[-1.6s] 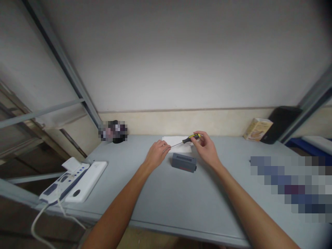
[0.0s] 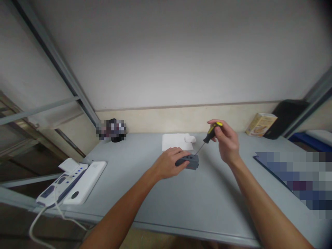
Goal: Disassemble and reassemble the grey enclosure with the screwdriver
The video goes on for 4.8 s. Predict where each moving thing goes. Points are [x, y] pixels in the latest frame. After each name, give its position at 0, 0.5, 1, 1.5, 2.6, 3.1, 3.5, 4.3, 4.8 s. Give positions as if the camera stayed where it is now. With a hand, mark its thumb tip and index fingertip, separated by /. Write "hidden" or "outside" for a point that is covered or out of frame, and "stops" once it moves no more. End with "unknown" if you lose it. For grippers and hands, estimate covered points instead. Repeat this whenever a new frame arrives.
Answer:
left hand: [188, 162]/[191, 155] [188, 163]/[194, 156] [189, 163]/[194, 156] [188, 162]/[194, 155] [185, 155]/[189, 153] [188, 161]/[190, 155] [188, 167]/[192, 160] [191, 173]/[194, 158] [188, 164]/[190, 160]
right hand: [216, 127]/[209, 124] [211, 126]/[205, 125] [215, 122]/[207, 123] [216, 123]/[209, 129] [217, 126]/[210, 131] [212, 126]/[207, 131] [210, 127]/[206, 135] [215, 125]/[210, 129] [220, 124]/[212, 127]

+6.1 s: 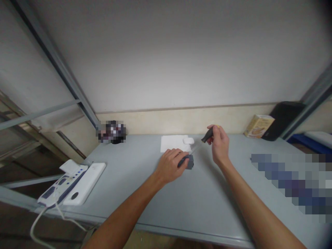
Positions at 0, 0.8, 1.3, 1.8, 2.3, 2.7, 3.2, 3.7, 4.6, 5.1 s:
grey vented enclosure: [184, 162] [184, 162] [184, 162] [185, 163] [191, 161] stops
left hand: [188, 160]/[189, 155] [188, 160]/[189, 155] [188, 160]/[190, 154] [190, 162]/[191, 157] [196, 162]/[197, 158] [198, 162]/[196, 157] [194, 158]/[196, 155] [199, 162]/[196, 156] stops
right hand: [215, 126]/[208, 129] [214, 126]/[206, 128] [214, 126]/[207, 129] [215, 126]/[208, 128] [210, 128]/[207, 125] [209, 129]/[212, 122] [214, 128]/[216, 120] [211, 129]/[214, 121] [203, 131]/[210, 122] [209, 130]/[213, 122]

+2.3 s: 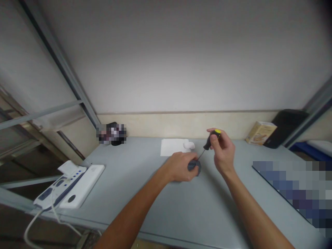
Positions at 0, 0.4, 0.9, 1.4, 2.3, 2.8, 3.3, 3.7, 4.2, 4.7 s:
black and yellow screwdriver: [207, 146] [208, 145] [209, 143] [208, 144] [205, 145] [207, 144] [208, 144] [208, 145] [208, 145] [215, 145]
right hand: [212, 135]/[208, 131] [210, 135]/[213, 128] [215, 134]/[217, 126] [213, 135]/[216, 127] [205, 137]/[212, 128] [210, 135]/[215, 127] [209, 135]/[215, 127] [209, 136]/[215, 128] [210, 136]/[217, 128] [217, 133]/[225, 130]

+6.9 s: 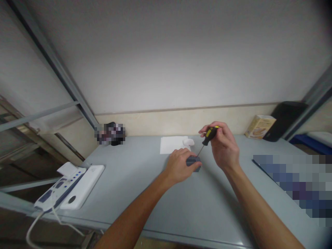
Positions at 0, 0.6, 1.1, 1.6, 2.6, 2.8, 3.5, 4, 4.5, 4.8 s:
right hand: [218, 128]/[211, 127] [215, 128]/[215, 127] [216, 127]/[215, 126] [215, 128]/[216, 126] [212, 130]/[215, 121] [213, 129]/[217, 121] [212, 130]/[215, 123] [211, 130]/[214, 123] stops

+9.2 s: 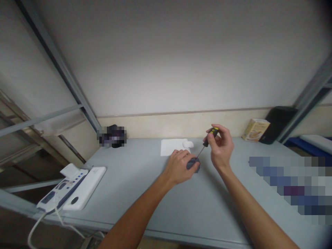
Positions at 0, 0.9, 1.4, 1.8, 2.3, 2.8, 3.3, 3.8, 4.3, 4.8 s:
right hand: [209, 134]/[212, 126] [209, 134]/[213, 127] [210, 134]/[214, 126] [206, 134]/[209, 127] [211, 131]/[212, 127] [210, 132]/[212, 128] [209, 132]/[208, 124] [215, 130]/[209, 125] [204, 134]/[207, 126] [206, 134]/[210, 124]

